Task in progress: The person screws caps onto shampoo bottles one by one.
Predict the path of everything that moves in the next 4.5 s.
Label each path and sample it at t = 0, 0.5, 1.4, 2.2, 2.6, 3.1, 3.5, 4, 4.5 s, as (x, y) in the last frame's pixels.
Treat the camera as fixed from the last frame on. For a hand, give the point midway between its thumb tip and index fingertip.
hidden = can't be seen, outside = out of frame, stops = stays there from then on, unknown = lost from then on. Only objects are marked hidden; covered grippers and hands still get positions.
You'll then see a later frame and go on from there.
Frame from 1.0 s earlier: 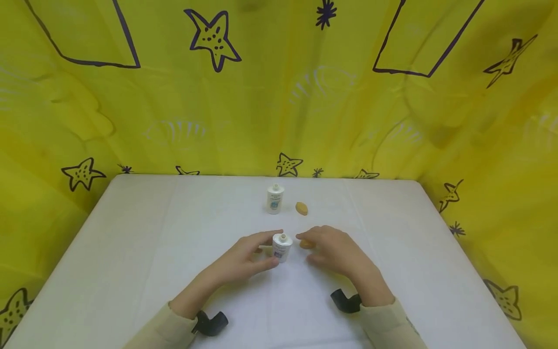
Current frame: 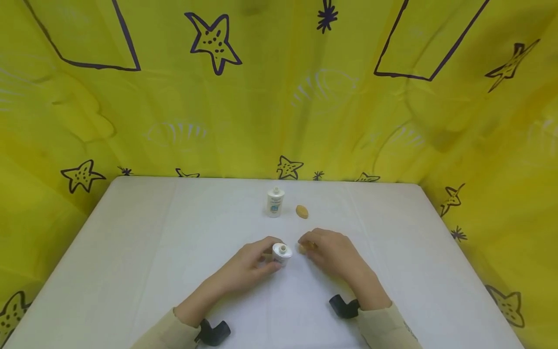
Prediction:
small white shampoo bottle with purple label: (281, 255) (284, 243) (280, 247) (279, 248) stops
gold oval bottle cap: (305, 248) (304, 225) (292, 236) (292, 237) (294, 241) (291, 237) (291, 236) (290, 239) (292, 242)
left hand: (288, 257) (293, 245) (289, 248) (289, 249) (291, 251) (289, 249) (288, 248) (288, 249) (290, 252)
right hand: (307, 248) (306, 226) (295, 239) (296, 242) (296, 247) (293, 241) (293, 241) (293, 242) (292, 247)

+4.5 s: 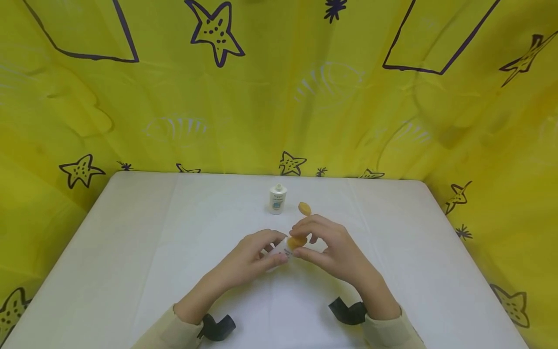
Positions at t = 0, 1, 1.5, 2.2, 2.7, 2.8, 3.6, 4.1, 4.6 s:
small white shampoo bottle with purple label: (282, 250) (280, 250) (280, 251) (279, 248) (276, 260) (276, 260) (279, 253) (280, 248) (279, 246)

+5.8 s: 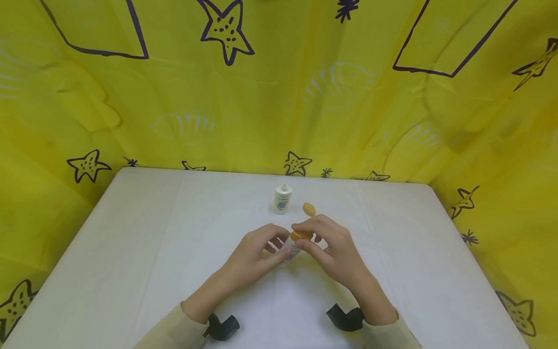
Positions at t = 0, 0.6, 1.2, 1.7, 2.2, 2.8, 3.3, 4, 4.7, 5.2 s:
gold oval bottle cap: (301, 236) (293, 227) (293, 232) (292, 236) stops
left hand: (295, 246) (290, 239) (290, 241) (288, 244) (286, 243) (280, 237) (266, 209) (278, 195) (288, 199) (281, 197)
right hand: (298, 239) (299, 237) (298, 241) (296, 245) (298, 245) (313, 231) (319, 215) (309, 205) (307, 210) (309, 210)

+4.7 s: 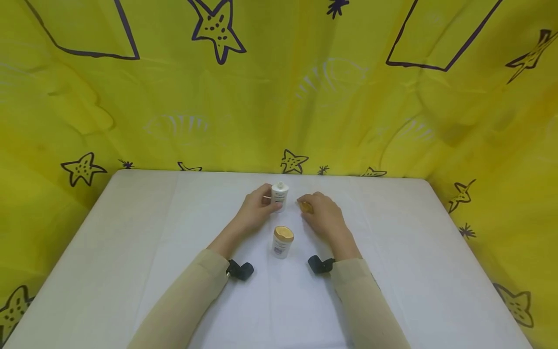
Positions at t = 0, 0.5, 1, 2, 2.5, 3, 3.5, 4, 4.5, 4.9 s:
small white shampoo bottle with teal label: (279, 198) (273, 198) (266, 203) (272, 213) stops
gold oval bottle cap: (306, 207) (307, 207) (304, 205) (290, 205) (290, 205) (289, 206) stops
left hand: (284, 198) (278, 196) (271, 202) (276, 215) stops
right hand: (304, 208) (306, 208) (305, 203) (294, 206) stops

